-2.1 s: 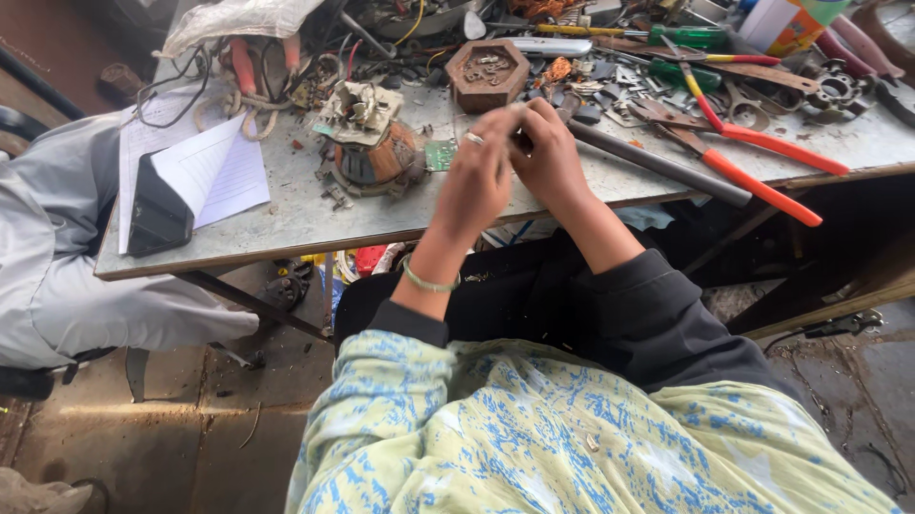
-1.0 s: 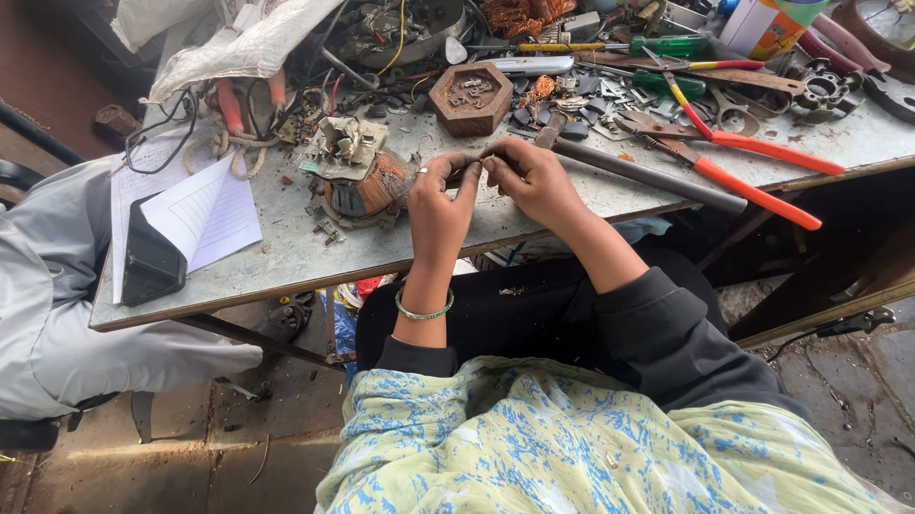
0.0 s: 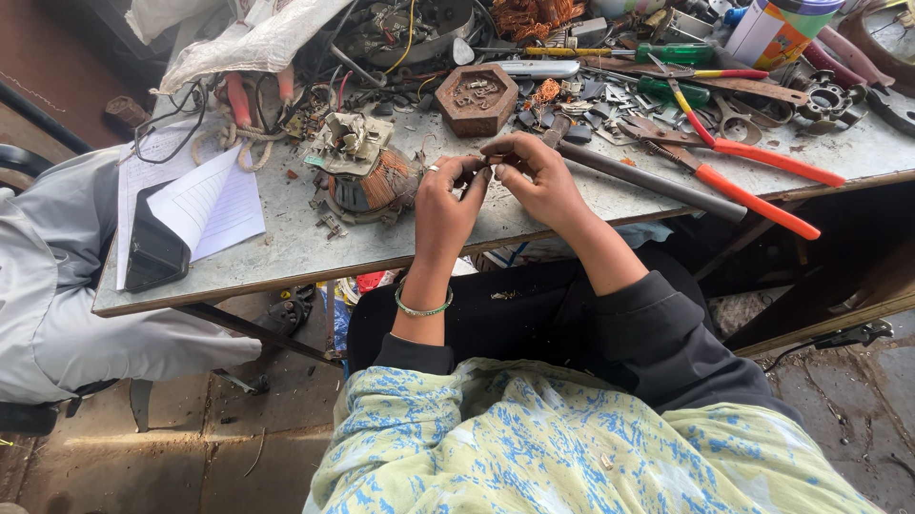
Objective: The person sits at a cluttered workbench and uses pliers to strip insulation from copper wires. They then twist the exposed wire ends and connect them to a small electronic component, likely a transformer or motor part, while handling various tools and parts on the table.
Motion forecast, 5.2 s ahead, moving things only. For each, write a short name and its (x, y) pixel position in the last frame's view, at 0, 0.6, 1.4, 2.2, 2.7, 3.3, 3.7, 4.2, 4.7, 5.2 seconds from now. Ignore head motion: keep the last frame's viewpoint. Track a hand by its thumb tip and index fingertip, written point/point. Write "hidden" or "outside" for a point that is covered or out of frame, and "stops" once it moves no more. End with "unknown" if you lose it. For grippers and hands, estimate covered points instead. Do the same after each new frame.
tiny copper wire component: (489, 163) (488, 165) (507, 152) (483, 165) (492, 166) (497, 169) (493, 168) (485, 164) (486, 165) (494, 169)
left hand: (486, 173)/(481, 166) (491, 171)/(481, 170) (480, 174)/(477, 157) (479, 165)/(475, 173) (486, 170)/(476, 191) (487, 170)/(475, 194) (491, 178)/(480, 175) (483, 171)/(473, 165) (483, 173)/(480, 159) (489, 177)/(486, 162)
right hand: (500, 168)/(490, 150) (496, 172)/(487, 154) (510, 148)/(501, 147) (485, 183)/(482, 160) (491, 168)/(486, 156) (495, 181)/(487, 168) (498, 174)/(494, 157) (490, 177)/(493, 156) stops

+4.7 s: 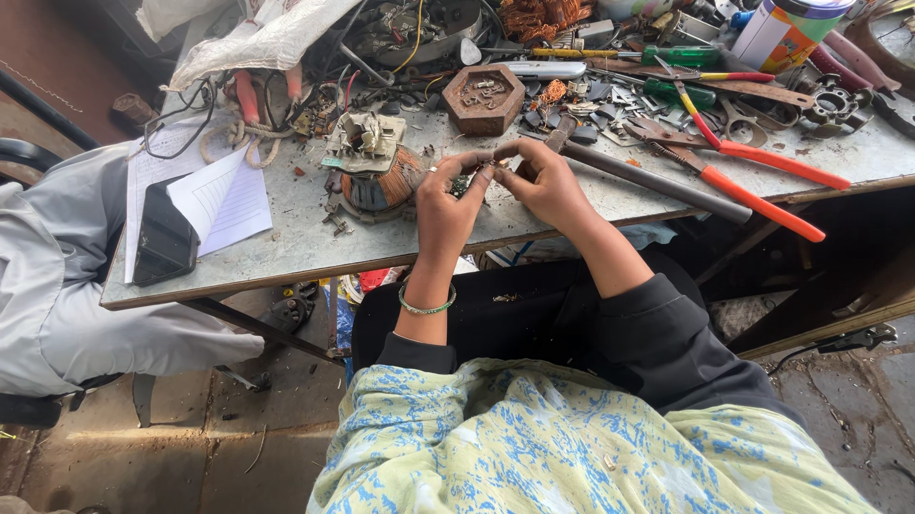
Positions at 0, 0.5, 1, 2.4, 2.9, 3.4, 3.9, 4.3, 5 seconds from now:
small green circuit board with wires: (460, 186) (460, 186) (460, 186) (460, 186) (460, 186) (460, 186) (460, 186) (426, 195) (433, 217)
copper coil yoke with plastic top: (375, 168) (375, 168) (375, 168) (375, 168) (370, 164) (388, 157) (377, 188) stops
tiny copper wire component: (493, 163) (501, 167) (494, 165) (499, 166) (503, 208) stops
left hand: (491, 171)/(488, 157) (497, 175)/(494, 160) (495, 172)/(492, 156) (436, 159)/(390, 116) (407, 154)/(390, 120) (422, 159)/(406, 125) (484, 226)/(458, 186) (424, 218)/(422, 203) (428, 259)/(434, 249)
right hand: (496, 174)/(497, 157) (497, 176)/(494, 165) (502, 172)/(504, 168) (493, 175)/(497, 163) (517, 214)/(507, 210) (546, 185)/(542, 172) (511, 214)/(512, 206) (476, 243)/(468, 210) (511, 215)/(504, 182)

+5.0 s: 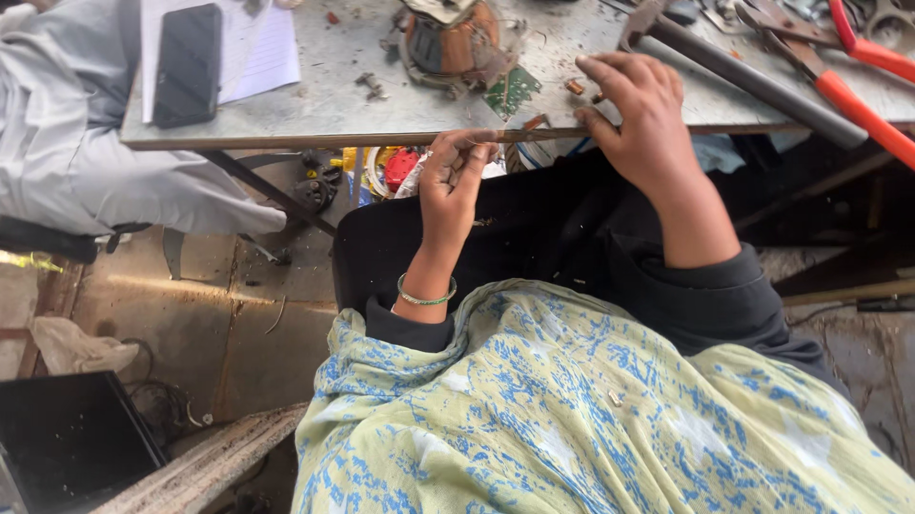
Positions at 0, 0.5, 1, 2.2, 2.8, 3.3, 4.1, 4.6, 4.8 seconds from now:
pliers with yellow and red handles: (841, 20) (841, 20) hidden hidden (598, 65) (591, 58) (565, 93) (580, 58) (578, 55)
small green circuit board with wires: (512, 90) (512, 90) (512, 90) (460, 112) (487, 99) (511, 105) outside (520, 27) (536, 47)
left hand: (482, 151)/(491, 141) (467, 147)/(472, 130) (540, 148)/(519, 113) (480, 122)/(457, 101) (521, 131)/(506, 98) (536, 140)/(525, 95) (521, 1)/outside (527, 40)/(516, 24) (534, 66)/(523, 49)
right hand: (587, 112)/(590, 67) (872, 15)/outside unknown

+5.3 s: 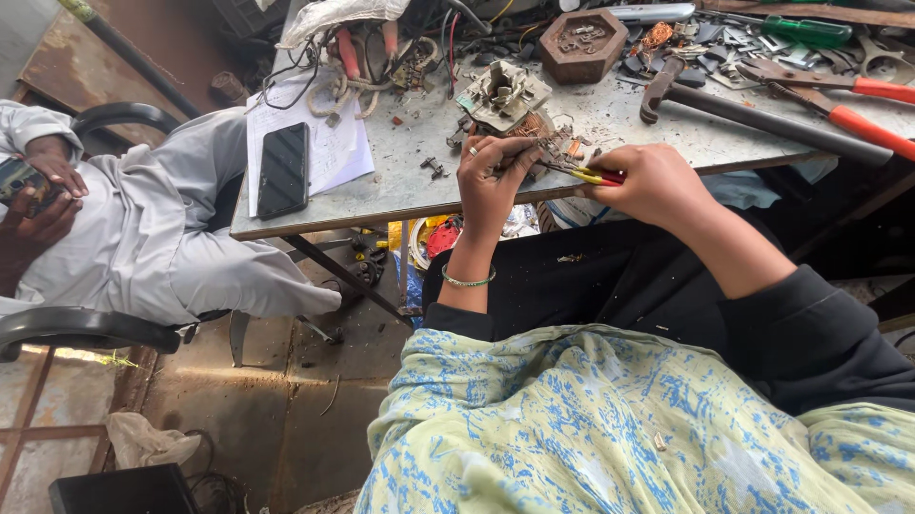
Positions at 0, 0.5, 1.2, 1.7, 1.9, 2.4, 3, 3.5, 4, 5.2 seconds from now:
pliers with yellow and red handles: (580, 173) (588, 170) (583, 194) (571, 201) (565, 199) (569, 195) (558, 192) (552, 197) (546, 209) (542, 211)
small green circuit board with wires: (540, 151) (561, 148) (561, 164) (549, 166) (534, 152) (514, 158) (499, 155) (487, 163) (506, 173) (504, 170)
left hand: (539, 155)/(531, 145) (566, 183)/(560, 131) (576, 166)/(565, 140) (547, 159)/(556, 144) (520, 151)/(533, 132) (488, 157)/(502, 139) (476, 159)/(490, 140) (466, 164)/(481, 147) (485, 166)/(501, 146) (477, 166)/(507, 150)
right hand: (586, 193)/(593, 169) (600, 190)/(604, 146) (582, 212)/(601, 193) (581, 201)/(578, 229) (571, 216)/(568, 219) (596, 231)/(609, 178) (601, 224)/(602, 175) (591, 227)/(593, 179) (584, 225)/(575, 195) (577, 236)/(575, 198)

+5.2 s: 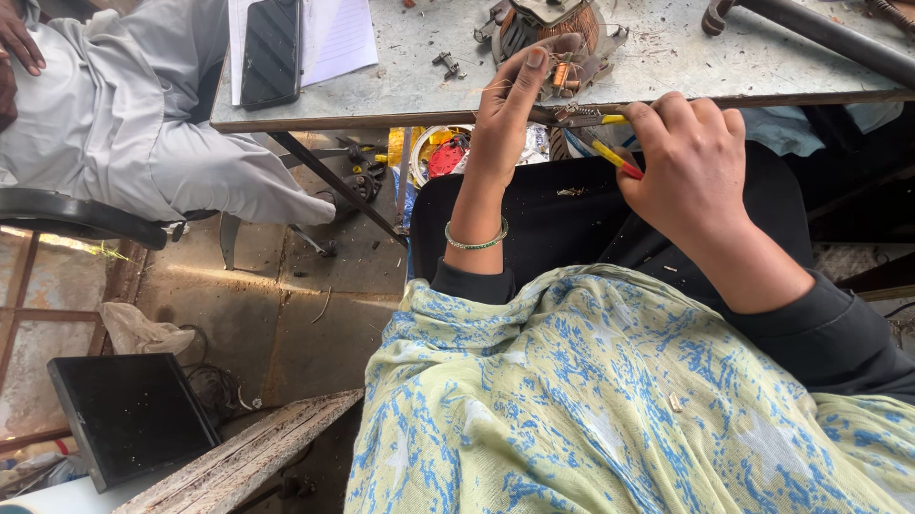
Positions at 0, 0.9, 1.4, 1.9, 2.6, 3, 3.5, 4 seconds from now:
pliers with yellow and red handles: (593, 131) (599, 142) (563, 165) (561, 164) (566, 192) (538, 172) (533, 177) (536, 166)
small green circuit board with wires: (562, 74) (579, 79) (523, 80) (515, 78) (477, 77) (498, 85) (495, 90) (514, 111)
left hand: (534, 63)/(567, 50) (596, 86)/(590, 48) (504, 70)/(520, 47) (478, 67)/(504, 52) (447, 59)/(471, 45) (466, 75)/(490, 63) (476, 84)/(477, 60) (470, 83)/(491, 69)
right hand: (627, 166)/(636, 120) (612, 163)/(621, 151) (565, 195)/(567, 205) (565, 197)/(564, 211) (578, 219)/(568, 225) (569, 192)/(532, 223) (560, 190)/(531, 219) (555, 182)/(533, 210)

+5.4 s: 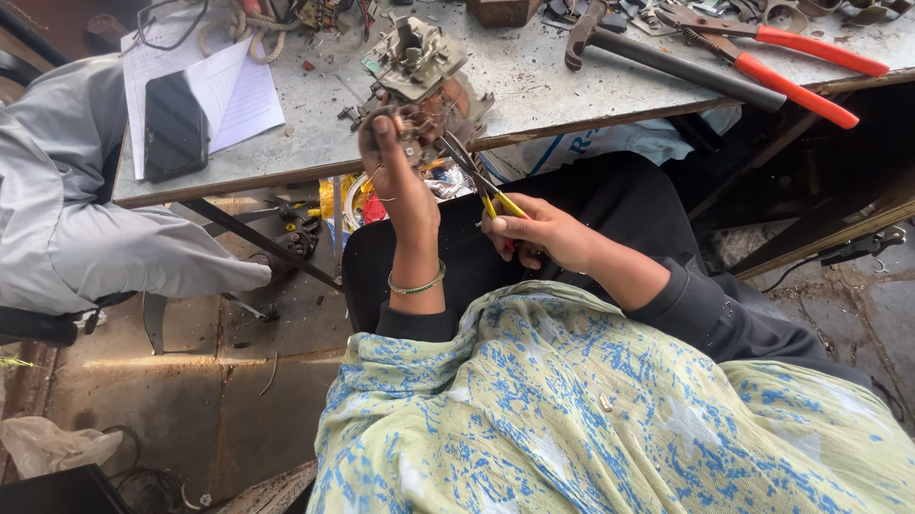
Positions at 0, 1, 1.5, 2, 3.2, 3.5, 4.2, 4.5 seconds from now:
pliers with yellow and red handles: (486, 188) (488, 193) (488, 186) (510, 172) (544, 81) stops
small green circuit board with wires: (415, 137) (435, 145) (435, 145) (453, 142) (477, 158) (498, 158) (488, 165) (489, 167)
left hand: (381, 127)/(396, 115) (412, 138)/(444, 111) (456, 156)/(449, 108) (457, 146)/(451, 109) (505, 159)/(490, 99) (509, 176)/(507, 115) (488, 174)/(497, 120) (498, 173)/(503, 123)
right hand: (496, 222)/(491, 227) (505, 224)/(495, 230) (521, 207)/(496, 231) (524, 209)/(510, 207) (504, 155)/(495, 133) (515, 151)/(513, 137) (487, 212)/(496, 185) (514, 188)/(514, 174)

